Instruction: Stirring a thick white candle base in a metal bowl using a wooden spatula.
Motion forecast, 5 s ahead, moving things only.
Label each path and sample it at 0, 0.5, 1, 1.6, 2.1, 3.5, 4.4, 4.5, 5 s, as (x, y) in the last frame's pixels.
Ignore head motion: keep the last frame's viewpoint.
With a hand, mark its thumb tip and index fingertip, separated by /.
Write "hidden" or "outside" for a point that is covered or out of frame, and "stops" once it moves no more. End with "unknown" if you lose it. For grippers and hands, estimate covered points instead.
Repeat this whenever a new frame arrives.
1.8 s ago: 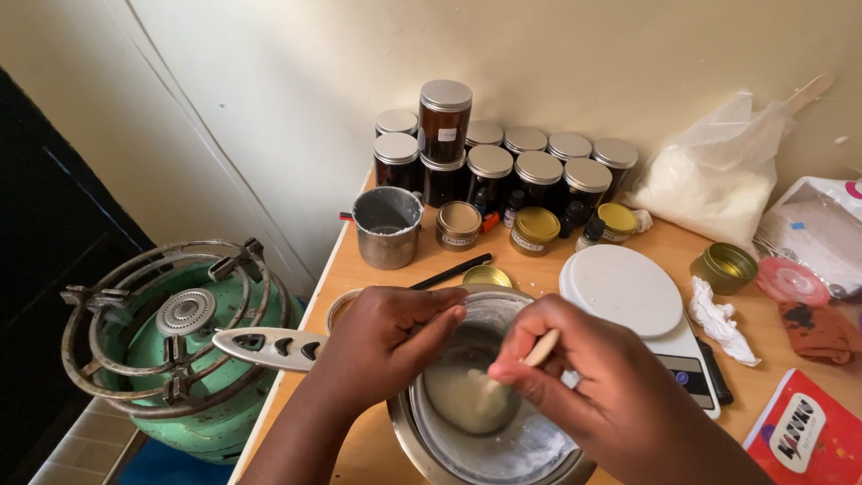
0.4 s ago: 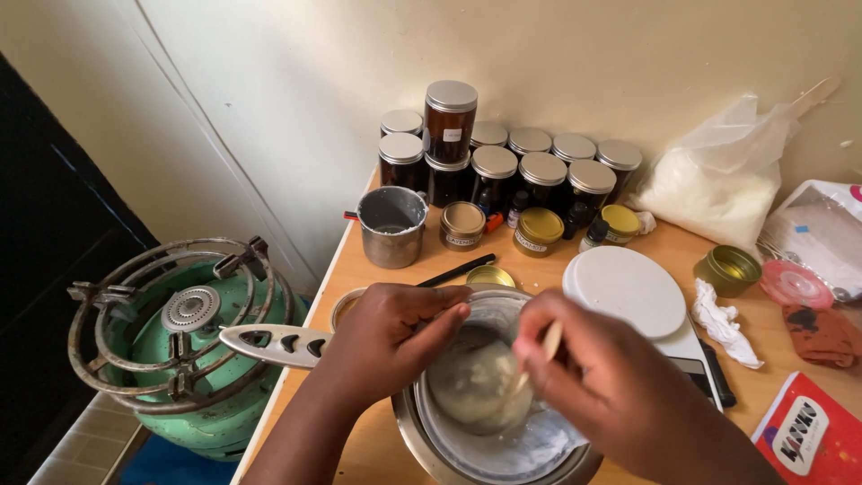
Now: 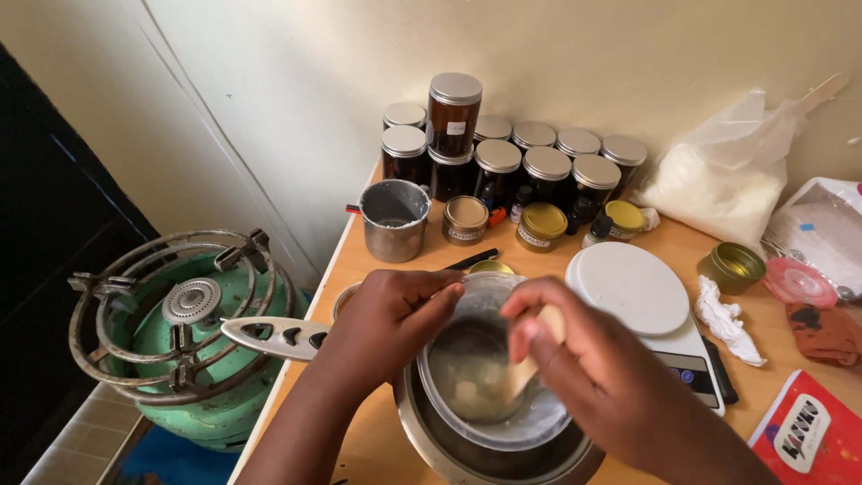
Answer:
flat wooden spatula: (531, 353) (531, 349) (535, 346) (497, 361) (509, 365) (550, 326) (518, 359) (540, 337) (546, 330)
translucent plastic jug of wax: (494, 364) (497, 376) (504, 387) stops
left hand: (458, 291)/(465, 281) (462, 298)/(473, 286) (470, 306)/(480, 289) (464, 312)/(476, 294) (470, 320)/(481, 298) (466, 314)/(476, 294) stops
right hand: (522, 333)/(502, 324) (531, 324)/(509, 313) (549, 326)/(524, 315) (506, 356)/(474, 352) (516, 347)/(488, 340) (567, 310)/(542, 314) (523, 342)/(501, 353) (548, 322)/(523, 328) (555, 323)/(526, 320)

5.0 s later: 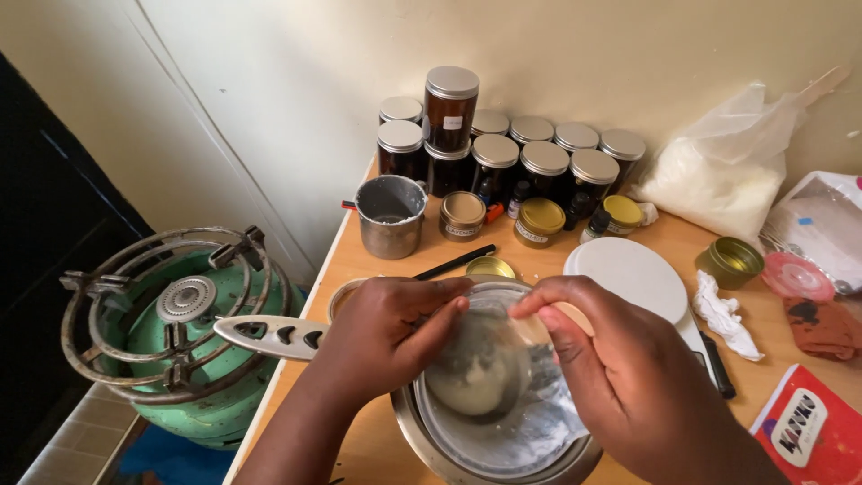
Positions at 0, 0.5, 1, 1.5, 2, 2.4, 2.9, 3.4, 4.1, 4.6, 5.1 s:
flat wooden spatula: (544, 325) (530, 326) (506, 337) (496, 364) (505, 374) (495, 374) (604, 300) (718, 299) (619, 287) (709, 294) (649, 331)
left hand: (460, 303)/(472, 288) (462, 307)/(474, 288) (463, 308)/(475, 287) (462, 309)/(474, 288) (464, 308)/(474, 289) (465, 310)/(475, 289) (465, 314)/(475, 294) (465, 312)/(478, 295) (465, 309)/(473, 292) (461, 303)/(467, 310) (463, 299)/(462, 320)
right hand: (553, 318)/(524, 314) (547, 316)/(515, 314) (528, 327)/(493, 321) (504, 367)/(474, 359) (500, 363)/(482, 367) (501, 367)/(473, 364) (658, 251)/(629, 263) (843, 211)/(757, 243) (656, 238)/(657, 235) (837, 332)/(822, 217) (698, 313)/(674, 300)

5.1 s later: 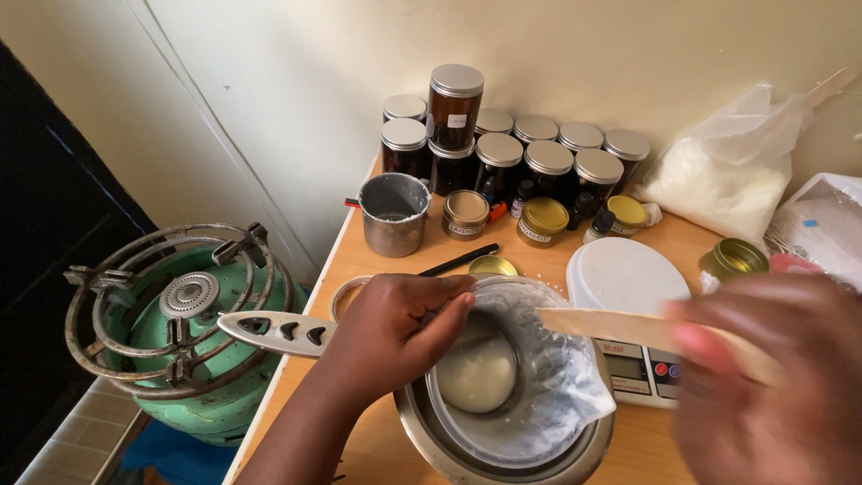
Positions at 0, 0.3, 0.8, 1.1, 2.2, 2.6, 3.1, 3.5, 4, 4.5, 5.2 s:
flat wooden spatula: (653, 333) (630, 325) (560, 327) (667, 346) (543, 355) (513, 363) (519, 335) (515, 352) (519, 355) (521, 332) (539, 322)
left hand: (467, 298)/(465, 320) (465, 300)/(478, 296) (470, 301)/(480, 301) (465, 303)/(480, 295) stops
right hand: (703, 315)/(678, 302) (675, 312)/(646, 299) (585, 319)/(561, 280) (718, 341)/(751, 193) (539, 347)/(540, 349) (490, 375)/(507, 372) (525, 331)/(503, 318) (525, 348)/(498, 334) (523, 342)/(504, 329) (538, 332)/(508, 318) (539, 330)/(514, 309)

